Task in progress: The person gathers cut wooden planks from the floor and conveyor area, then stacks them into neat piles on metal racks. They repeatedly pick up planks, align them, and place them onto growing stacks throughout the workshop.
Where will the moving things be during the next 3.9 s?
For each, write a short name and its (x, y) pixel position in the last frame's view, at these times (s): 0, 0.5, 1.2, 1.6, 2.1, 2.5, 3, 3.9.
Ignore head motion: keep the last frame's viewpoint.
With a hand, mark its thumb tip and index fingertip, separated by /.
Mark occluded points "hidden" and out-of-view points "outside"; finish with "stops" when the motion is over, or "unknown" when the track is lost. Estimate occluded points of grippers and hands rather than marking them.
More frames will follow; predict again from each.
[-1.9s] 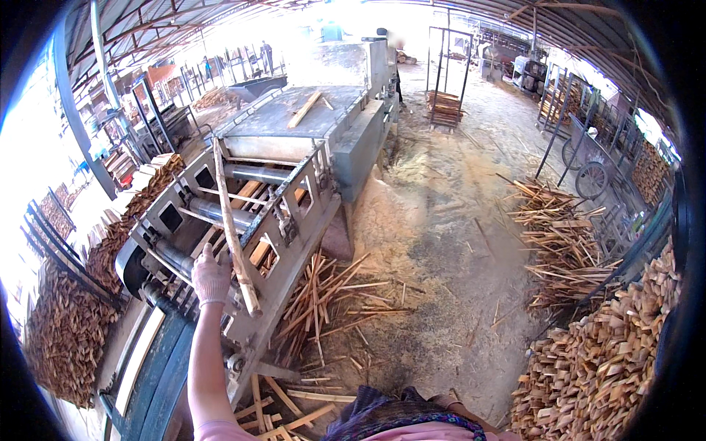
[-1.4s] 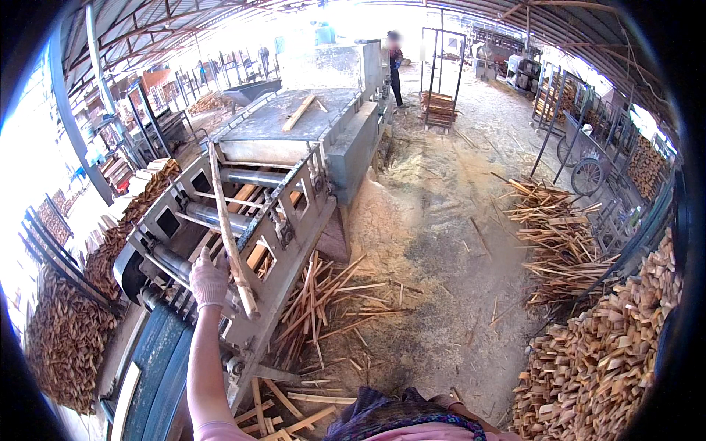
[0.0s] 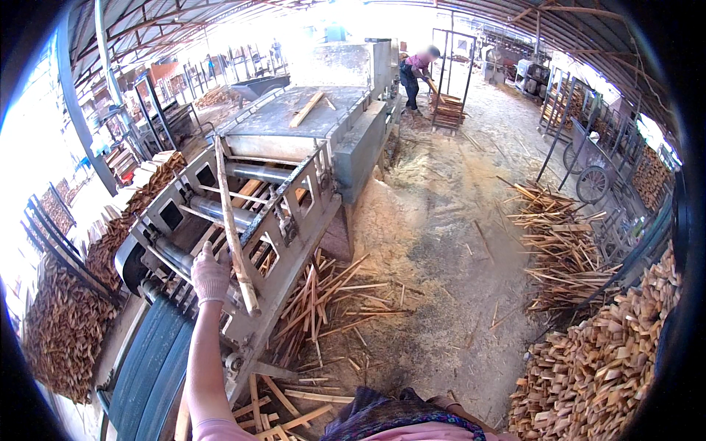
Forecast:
left hand: (224, 252)/(207, 245) (223, 252)/(206, 245) (223, 252)/(206, 245) (224, 252)/(206, 244) (228, 246)/(210, 237) (229, 247)/(211, 239) (312, 431)/(303, 425) outside
right hand: (422, 407)/(424, 406) (423, 407)/(423, 405) (423, 406)/(423, 403) (424, 405)/(424, 404) (428, 415)/(428, 415) (434, 422)/(432, 422) (424, 405)/(424, 401) (401, 389)/(397, 389)

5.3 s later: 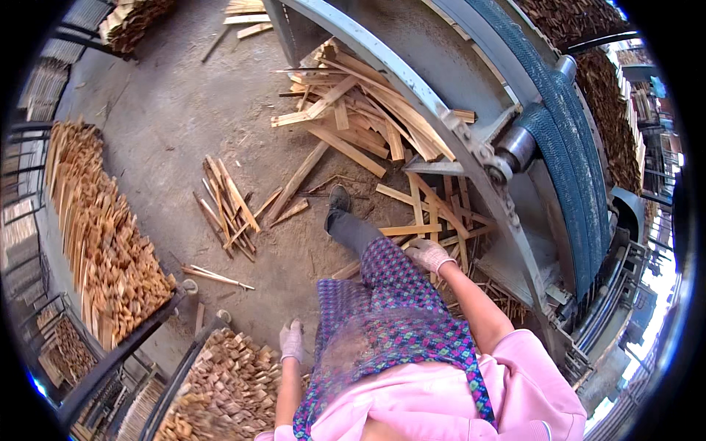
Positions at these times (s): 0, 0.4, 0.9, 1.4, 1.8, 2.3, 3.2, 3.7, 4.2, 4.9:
bundle of long wooden planks: (399, 110) (399, 110) (399, 110) (399, 110) (408, 111) (389, 114) (347, 130) (289, 185) (280, 229) (289, 209)
left hand: (291, 321)/(294, 323) (256, 265)/(255, 262) (304, 222)/(305, 221) (387, 159)/(392, 163) (404, 114)/(410, 121) (391, 112)/(401, 123) (342, 124)/(349, 129) (283, 215)/(288, 214) (271, 232)/(282, 236) (298, 217)/(304, 217)
right hand: (407, 254)/(406, 251) (412, 195)/(417, 189) (412, 145)/(428, 137) (445, 105)/(450, 101) (441, 93)/(451, 102) (419, 112)/(418, 101) (346, 125)/(366, 124) (285, 227)/(309, 212) (276, 226)/(292, 227) (297, 219)/(304, 221)

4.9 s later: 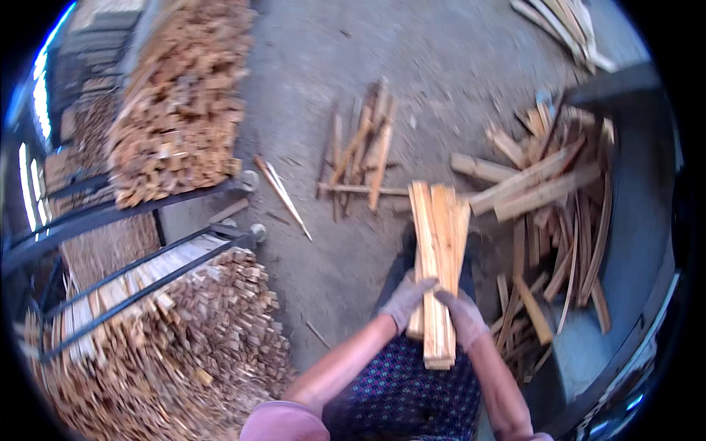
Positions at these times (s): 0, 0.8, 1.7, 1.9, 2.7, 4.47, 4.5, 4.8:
bundle of long wooden planks: (439, 268) (91, 188) (116, 191) (118, 185) (100, 190) hidden hidden hidden
small bunch of pale and orange planks: (535, 185) hidden hidden hidden hidden (521, 187) (522, 190) (500, 192)
left hand: (437, 281)/(438, 275) (112, 233)/(119, 203) (212, 257)/(216, 246) (188, 251)/(194, 242) (134, 213)/(141, 203) (509, 210)/(505, 190) (512, 213)/(508, 193) (487, 240)/(475, 211)
right hand: (440, 296)/(438, 289) (109, 248)/(101, 176) (111, 203)/(113, 181) (115, 192)/(106, 171) (116, 196)/(108, 186) (535, 192)/(539, 197) (531, 192)/(537, 197) (506, 205)/(516, 204)

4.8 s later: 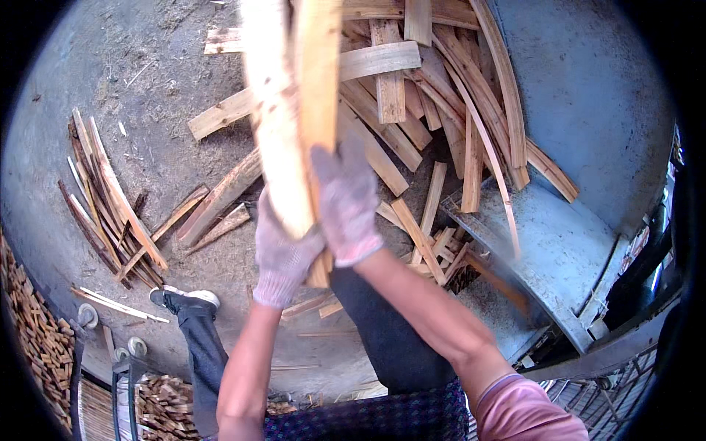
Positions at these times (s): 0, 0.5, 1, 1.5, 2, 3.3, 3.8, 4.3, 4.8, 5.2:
small bunch of pale and orange planks: (296, 121) (212, 153) (209, 145) stops
pair of thin bark-edged strips: hidden (323, 74) (280, 88) (132, 182) (106, 219) stops
bunch of mixed planks and a thin slat: (485, 110) (485, 110) (485, 110) (485, 110) (485, 110) (475, 114) (457, 168) (195, 168) (213, 143) (188, 126)
flat wooden plank: (408, 11) (408, 11) (408, 11) (408, 11) (408, 11) (408, 11) (408, 11) (408, 11) (377, 0) (295, 149)
left hand: (324, 225)/(271, 186) (262, 212)/(236, 203) (270, 89)/(271, 103) (182, 223)/(172, 215) (237, 187)/(222, 175) (502, 178)/(490, 172) (454, 273)/(444, 255) (231, 211)/(230, 198) (242, 184)/(206, 176) (292, 150)/(293, 148)
right hand: (311, 150)/(337, 125) (300, 132)/(342, 118) (275, 117)/(286, 109) (388, 23)/(431, 22) (431, 104)/(449, 76) (488, 115)/(502, 119) (470, 201)/(478, 186) (244, 211)/(267, 182) (383, 16)/outside (292, 215)/(284, 210)

